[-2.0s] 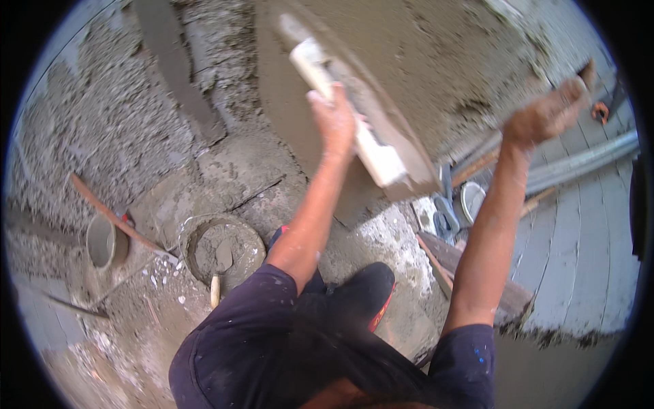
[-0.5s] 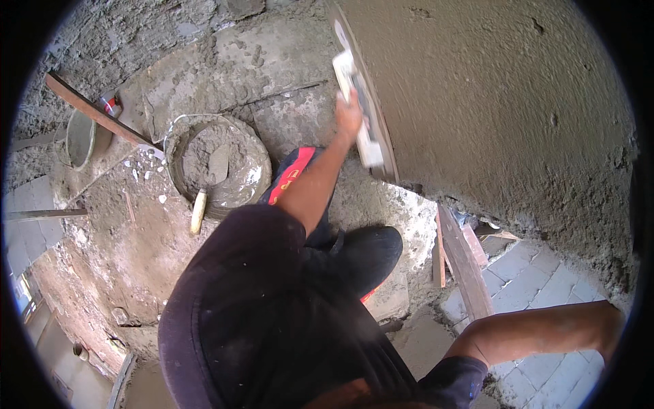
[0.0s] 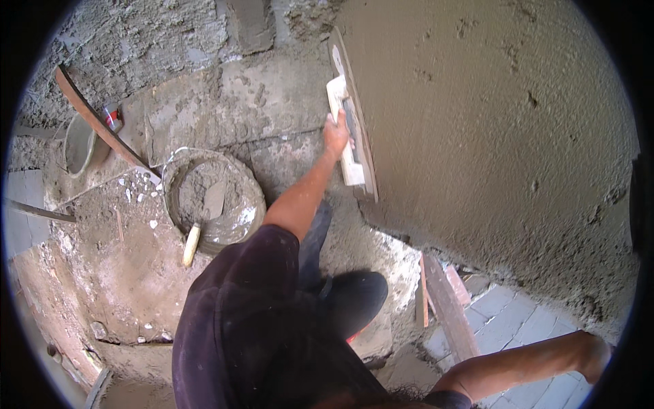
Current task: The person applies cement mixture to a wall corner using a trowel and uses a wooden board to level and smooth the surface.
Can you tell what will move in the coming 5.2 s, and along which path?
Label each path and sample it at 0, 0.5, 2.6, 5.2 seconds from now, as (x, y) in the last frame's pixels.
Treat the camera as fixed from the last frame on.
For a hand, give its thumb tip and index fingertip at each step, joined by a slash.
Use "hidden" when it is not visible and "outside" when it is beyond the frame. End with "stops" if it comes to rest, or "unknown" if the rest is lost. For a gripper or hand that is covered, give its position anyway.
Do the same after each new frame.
wooden plastering float: (352, 121) (422, 80) outside (355, 151)
left hand: (342, 111)/(342, 120) (415, 50)/(409, 63) (426, 9)/(407, 0) (347, 126)/(351, 141)

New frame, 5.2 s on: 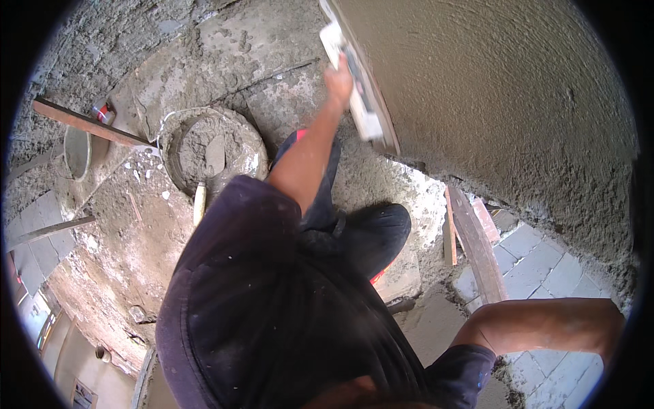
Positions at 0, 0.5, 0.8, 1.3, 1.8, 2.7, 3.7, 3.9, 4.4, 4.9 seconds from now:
wooden plastering float: (358, 80) (388, 101) (491, 128) (191, 157) (99, 210) (131, 230) stops
metal trowel with wooden handle: (208, 176) (208, 176) (208, 176) (208, 176) (208, 176) (227, 147) (255, 151) (223, 182) (229, 185) (245, 181)
large bucket of cement mix: (213, 155) (213, 155) (213, 155) (213, 155) (213, 155) (213, 155) (222, 164) (211, 170) (204, 178) (214, 170)
left hand: (343, 55)/(352, 70) (373, 84)/(381, 97) (499, 109)/(487, 119) unknown

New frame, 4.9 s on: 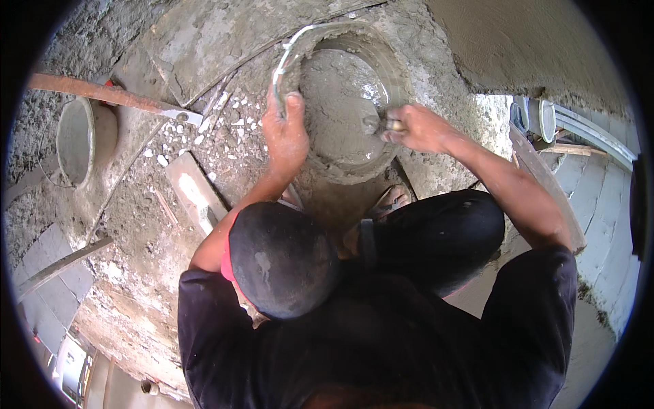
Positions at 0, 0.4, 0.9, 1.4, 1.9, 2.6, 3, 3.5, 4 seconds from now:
metal trowel with wooden handle: (372, 123) (356, 106) hidden hidden (342, 101) (578, 181) hidden (605, 214) (324, 131)
large bucket of cement mix: (342, 102) (307, 103) stops
left hand: (290, 95)/(282, 84) (196, 163)/(189, 158) (249, 331)/(192, 293) (218, 309)/(178, 266) (204, 315)/(171, 280) (213, 287)/(185, 254) (177, 272)/(171, 260) (236, 300)/(194, 258) (216, 298)/(178, 260)
right hand: (394, 135)/(398, 129) (387, 148)/(397, 136) (471, 284)/(485, 251) (614, 284)/(606, 280) (344, 140)/(350, 145) (437, 283)/(451, 266) unknown

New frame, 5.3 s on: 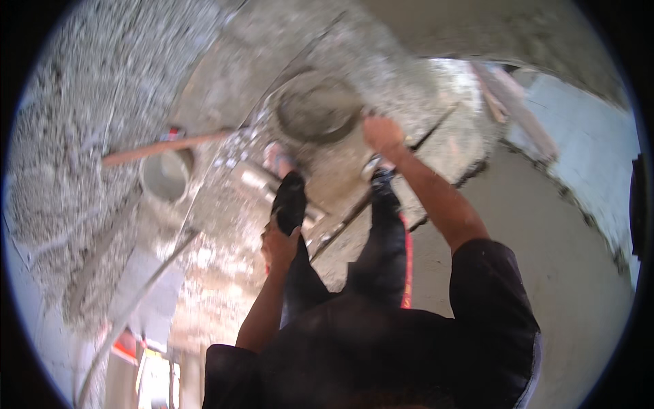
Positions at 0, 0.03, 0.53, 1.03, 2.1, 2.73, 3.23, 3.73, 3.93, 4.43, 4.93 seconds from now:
wooden plastering float: (272, 190) (272, 190) (272, 190) (272, 190) (272, 190) (272, 190) (272, 190) (272, 190) (272, 190) (272, 190) (300, 130)
metal trowel with wooden handle: (342, 107) (339, 109) (344, 123) (321, 134) (331, 122) (373, 259) (518, 235) (388, 187) (373, 148) (336, 123) (336, 123)
left hand: (299, 229)/(273, 214) (297, 229)/(272, 214) (300, 230)/(276, 216) (303, 225)/(278, 214) (299, 228)/(274, 218) (287, 215)/(267, 207) (269, 247)/(258, 237) (304, 239)/(286, 225) (328, 236)/(302, 223) (272, 209)/(267, 213) (252, 159)/(243, 167)
right hand: (370, 126)/(371, 118) (363, 119)/(364, 111) (357, 140)/(365, 138) (354, 160)/(362, 149) (346, 135)/(352, 133) (459, 334)/(464, 297) (537, 269)/(531, 266) (415, 234)/(421, 228) (393, 188)/(401, 180) (397, 160)/(400, 145) (379, 107)/(379, 88)

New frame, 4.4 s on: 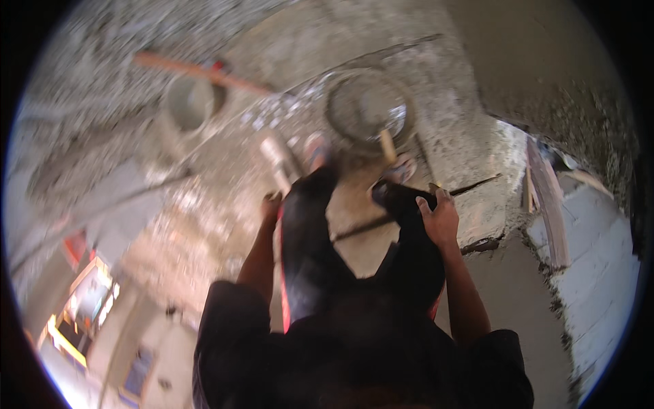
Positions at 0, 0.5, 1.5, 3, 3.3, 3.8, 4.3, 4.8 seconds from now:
wooden plastering float: (281, 166) (337, 119) (516, 16) hidden (567, 71) (608, 131) (582, 123) hidden
left hand: (279, 192)/(273, 193) (284, 136)/(272, 140) (514, 53)/(506, 36) unknown
right hand: (423, 200)/(432, 187) (430, 141)/(438, 121) (469, 183)/(480, 165) (492, 162)/(484, 144) (494, 166)/(486, 147) (525, 183)/(524, 166) (545, 137)/(558, 136) unknown

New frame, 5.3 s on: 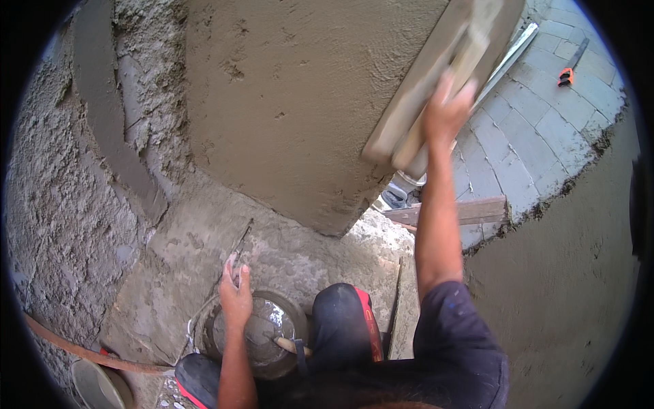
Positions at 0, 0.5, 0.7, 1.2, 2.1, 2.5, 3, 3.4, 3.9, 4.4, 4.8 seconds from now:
wooden plastering float: (450, 77) (436, 90) (434, 76) (390, 96) (458, 58) (359, 121) (389, 132) (347, 197) (314, 199) (364, 147) (361, 153)
left hand: (243, 268)/(233, 257) (239, 267)/(231, 257) (240, 264)/(234, 256) (234, 262)/(224, 254) (209, 264)/(212, 256) (199, 265)/(203, 257) (200, 272)/(206, 266) (192, 263)/(199, 255) (204, 266)/(206, 259) (210, 266)/(215, 260) (189, 271)/(200, 262)
right hand: (445, 72)/(458, 71) (432, 92)/(451, 87) (433, 24)/(447, 24) (395, 119)/(414, 92) outside/(431, 0) (360, 145)/(359, 110) (354, 129)/(360, 109) (352, 218)/(352, 195) (312, 219)/(318, 198) (375, 90)/(392, 90) (362, 117)/(379, 120)

